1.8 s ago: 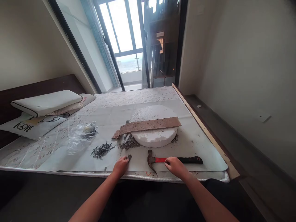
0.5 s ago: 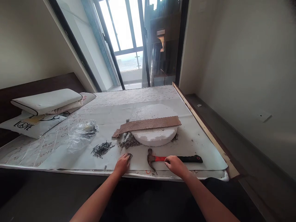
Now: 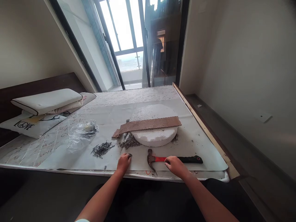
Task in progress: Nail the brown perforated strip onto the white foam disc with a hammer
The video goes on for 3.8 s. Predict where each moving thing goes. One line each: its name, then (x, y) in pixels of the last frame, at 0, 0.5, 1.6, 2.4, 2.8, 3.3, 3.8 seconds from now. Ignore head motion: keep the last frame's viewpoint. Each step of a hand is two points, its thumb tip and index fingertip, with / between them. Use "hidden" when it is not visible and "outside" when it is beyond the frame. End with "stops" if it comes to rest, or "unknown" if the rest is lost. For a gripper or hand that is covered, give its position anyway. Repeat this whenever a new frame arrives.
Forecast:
left hand: (130, 158)/(131, 158) (127, 160)/(130, 161) (126, 163)/(131, 160) (126, 163)/(131, 159) (126, 163)/(131, 158) (128, 162)/(132, 158) (126, 158)/(130, 154)

